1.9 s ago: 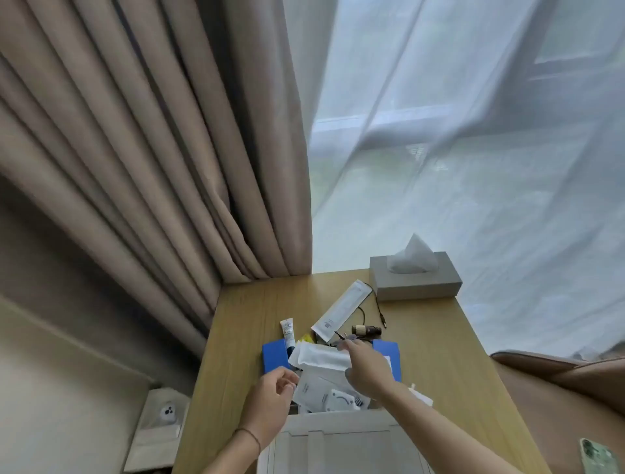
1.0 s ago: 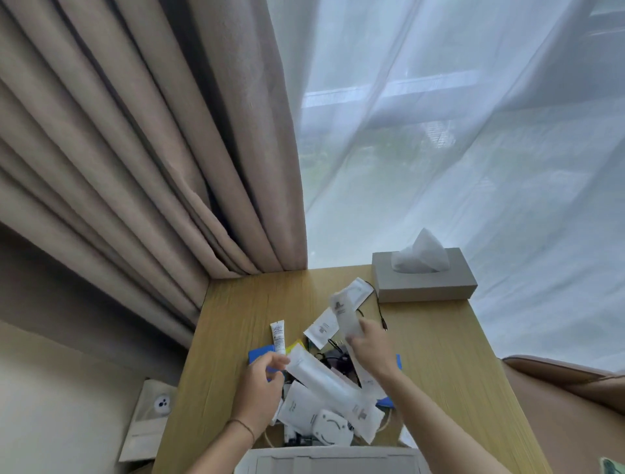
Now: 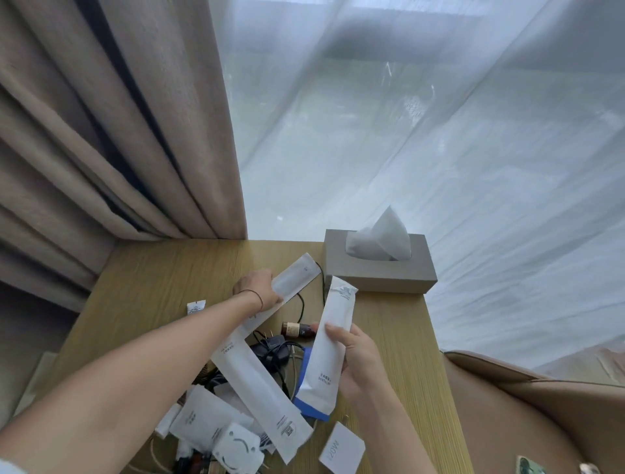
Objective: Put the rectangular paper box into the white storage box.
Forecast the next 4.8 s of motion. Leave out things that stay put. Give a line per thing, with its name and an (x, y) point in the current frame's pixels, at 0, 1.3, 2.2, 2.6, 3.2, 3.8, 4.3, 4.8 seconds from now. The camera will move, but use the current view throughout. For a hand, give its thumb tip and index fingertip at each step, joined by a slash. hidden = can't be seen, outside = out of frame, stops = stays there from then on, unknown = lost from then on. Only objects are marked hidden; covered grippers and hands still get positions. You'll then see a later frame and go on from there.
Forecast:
long white paper packet: (327, 344) outside outside outside outside outside stops
long white paper packet: (281, 289) outside outside outside outside outside outside outside
long white paper packet: (261, 396) (261, 396) (261, 396) (261, 396) (261, 396) (261, 396) (261, 396) (242, 386)
left hand: (283, 297)/(270, 289) outside/(108, 467) outside outside outside outside outside outside
right hand: (322, 328)/(321, 319) outside outside outside outside outside outside (266, 418)/(268, 393)

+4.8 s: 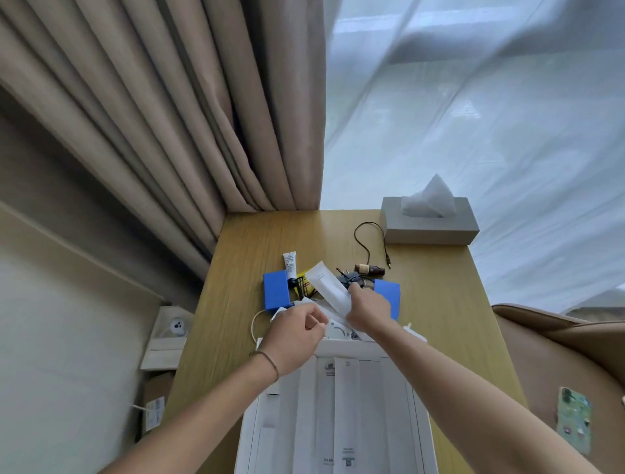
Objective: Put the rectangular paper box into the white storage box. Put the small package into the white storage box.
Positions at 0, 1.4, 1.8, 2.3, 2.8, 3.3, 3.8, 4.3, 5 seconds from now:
long white paper packet: (336, 295) (374, 321) (376, 378) (369, 415) (374, 420) (372, 432) stops
small white sachet: hidden (323, 319) (311, 300) (306, 352) (302, 400) (324, 436) (335, 457) (332, 448) (332, 448)
left hand: (321, 321)/(326, 324) (312, 321)/(315, 317) (304, 299)/(296, 300) (305, 345)/(300, 340) (300, 388)/(297, 371) (322, 424)/(324, 399) (333, 429)/(333, 407) (342, 398)/(346, 381) (312, 316)/(319, 309)
right hand: (354, 316)/(354, 301) (365, 335)/(365, 318) (364, 382)/(366, 365) (375, 408)/(368, 405) (368, 405)/(363, 394) (368, 409)/(364, 408) (371, 412)/(373, 413) (367, 355)/(361, 359) (360, 306)/(349, 295)

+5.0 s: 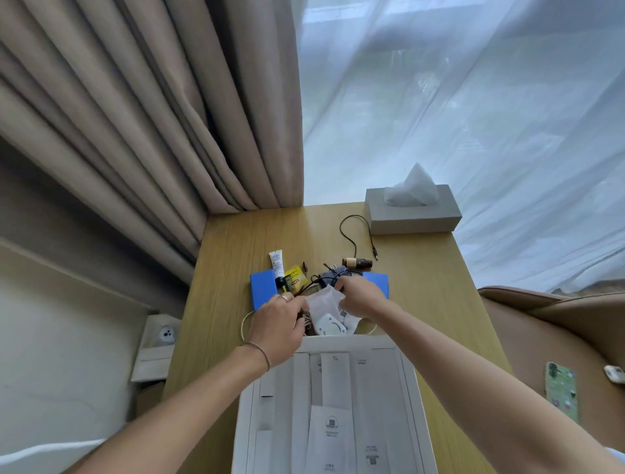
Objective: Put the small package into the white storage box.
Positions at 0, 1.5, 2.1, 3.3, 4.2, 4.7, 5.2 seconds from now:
small white sachet: (344, 311) (371, 282) (350, 340) (329, 378) (324, 382) stops
translucent pouch with patterned edge: (323, 303) (319, 310) (306, 292) (292, 378) (362, 442) stops
left hand: (300, 314)/(308, 307) (319, 299)/(313, 287) (303, 285)/(292, 269) (294, 371)/(296, 348) (359, 434)/(358, 419) (352, 387)/(358, 373) (262, 311)/(270, 304)
right hand: (349, 300)/(338, 290) (381, 275)/(377, 281) (347, 354)/(346, 338) (326, 387)/(341, 382) (370, 381)/(369, 383) (365, 348)/(361, 349) (316, 309)/(312, 315)

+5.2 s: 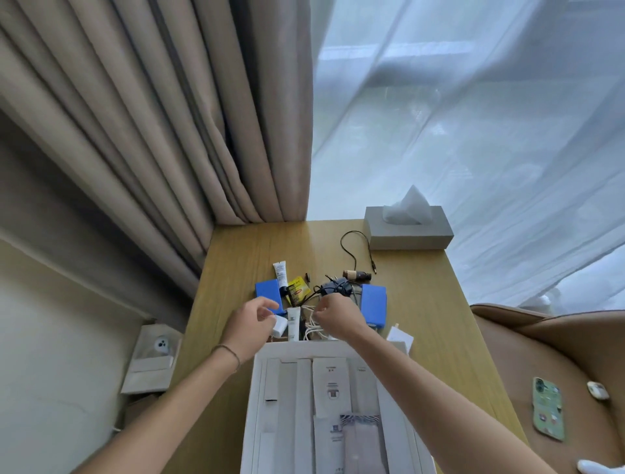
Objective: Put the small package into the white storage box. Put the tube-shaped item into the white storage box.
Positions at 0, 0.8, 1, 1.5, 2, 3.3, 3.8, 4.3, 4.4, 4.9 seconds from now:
white tube with black cap: (294, 324) (287, 325) (284, 323) (312, 299) (319, 333) (353, 384) stops
small white charger cube: (278, 325) (278, 325) (278, 325) (278, 325) (282, 325) (292, 383) (294, 443) (286, 463) (285, 466) (286, 473)
left hand: (271, 314)/(279, 308) (244, 329)/(249, 323) (251, 325)/(256, 317) (261, 320)/(284, 305) (269, 319)/(278, 313) (300, 402)/(296, 379) (282, 459)/(297, 434) outside/(294, 445) outside/(294, 445) (272, 467)/(289, 450)
right hand: (321, 314)/(316, 320) (282, 333)/(293, 323) (286, 322)/(291, 319) (311, 300)/(308, 302) (313, 339)/(314, 332) (350, 384)/(354, 387) (367, 391)/(364, 401) (364, 393)/(356, 397) (361, 391)/(353, 394) (354, 389)/(346, 391)

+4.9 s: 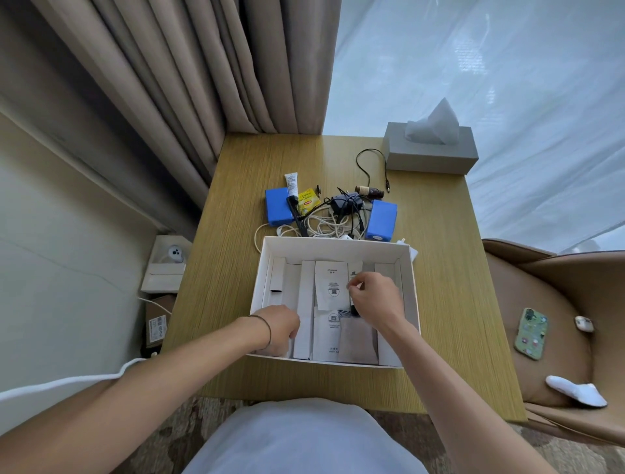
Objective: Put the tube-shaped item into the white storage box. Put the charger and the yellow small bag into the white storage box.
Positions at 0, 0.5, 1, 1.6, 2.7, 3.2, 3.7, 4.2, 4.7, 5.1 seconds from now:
rounded white plug-in device: (346, 237) (346, 237) (346, 237) (342, 241) (361, 200) (348, 201) (335, 214) (308, 242) (295, 274) (292, 268)
yellow tea bag: (309, 200) (309, 200) (309, 200) (309, 200) (309, 200) (309, 201) (306, 203) (298, 163) (258, 224) (249, 258)
left hand: (276, 339)/(291, 330) (322, 286)/(330, 280) (317, 218)/(325, 214) (299, 208)/(307, 205) (308, 209)/(308, 189) (308, 201)/(306, 196) (305, 198)/(306, 195) (283, 156)/(289, 152) (242, 211)/(248, 217) (233, 244)/(236, 250)
right hand: (356, 285)/(348, 287) (355, 243)/(347, 246) (367, 218)/(359, 221) (346, 242)/(346, 241) (358, 186)/(354, 189) (347, 189)/(340, 197) (334, 206)/(327, 207) (305, 241)/(300, 235) (290, 276)/(294, 272) (278, 270)/(293, 268)

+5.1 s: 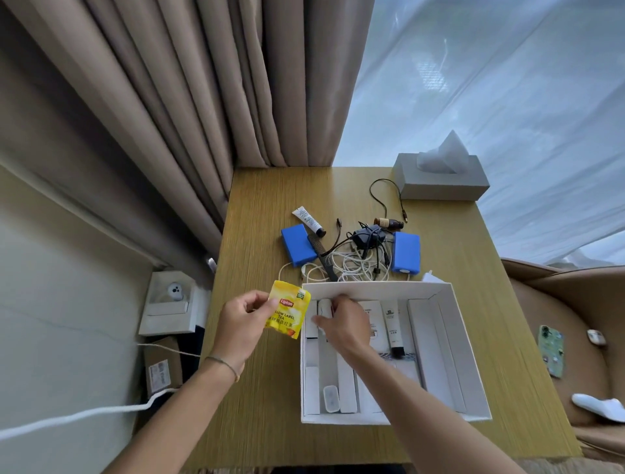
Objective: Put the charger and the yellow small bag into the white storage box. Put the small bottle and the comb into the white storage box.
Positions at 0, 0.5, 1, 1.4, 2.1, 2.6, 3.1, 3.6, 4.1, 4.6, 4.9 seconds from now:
yellow tea bag: (287, 309) (348, 325) (379, 376) (372, 384) (364, 387) stops
large white charger block: (433, 279) (433, 279) (433, 279) (433, 279) (433, 279) (433, 279) (436, 274) (446, 250) (454, 257) (443, 253) (424, 259)
small brown bottle: (389, 224) (389, 224) (389, 224) (389, 224) (389, 224) (389, 224) (389, 224) (389, 224) (394, 224) (406, 209) (388, 201)
left hand: (275, 299)/(279, 304) (338, 320)/(336, 313) (363, 369)/(374, 363) (360, 382)/(368, 371) (408, 295)/(413, 292) (394, 269)/(401, 268) (372, 256)/(379, 258) (393, 225)/(398, 226) (390, 223)/(393, 217) (403, 215)/(406, 206) (392, 207)/(390, 197)
right hand: (313, 316)/(328, 313) (371, 309)/(365, 307) (433, 323)/(423, 317) (438, 326)/(427, 321) (463, 263)/(451, 257) (428, 298)/(425, 282) (436, 276)/(431, 267) (460, 228)/(440, 242) (458, 244)/(447, 245) (450, 236)/(430, 241) (430, 238)/(407, 246)

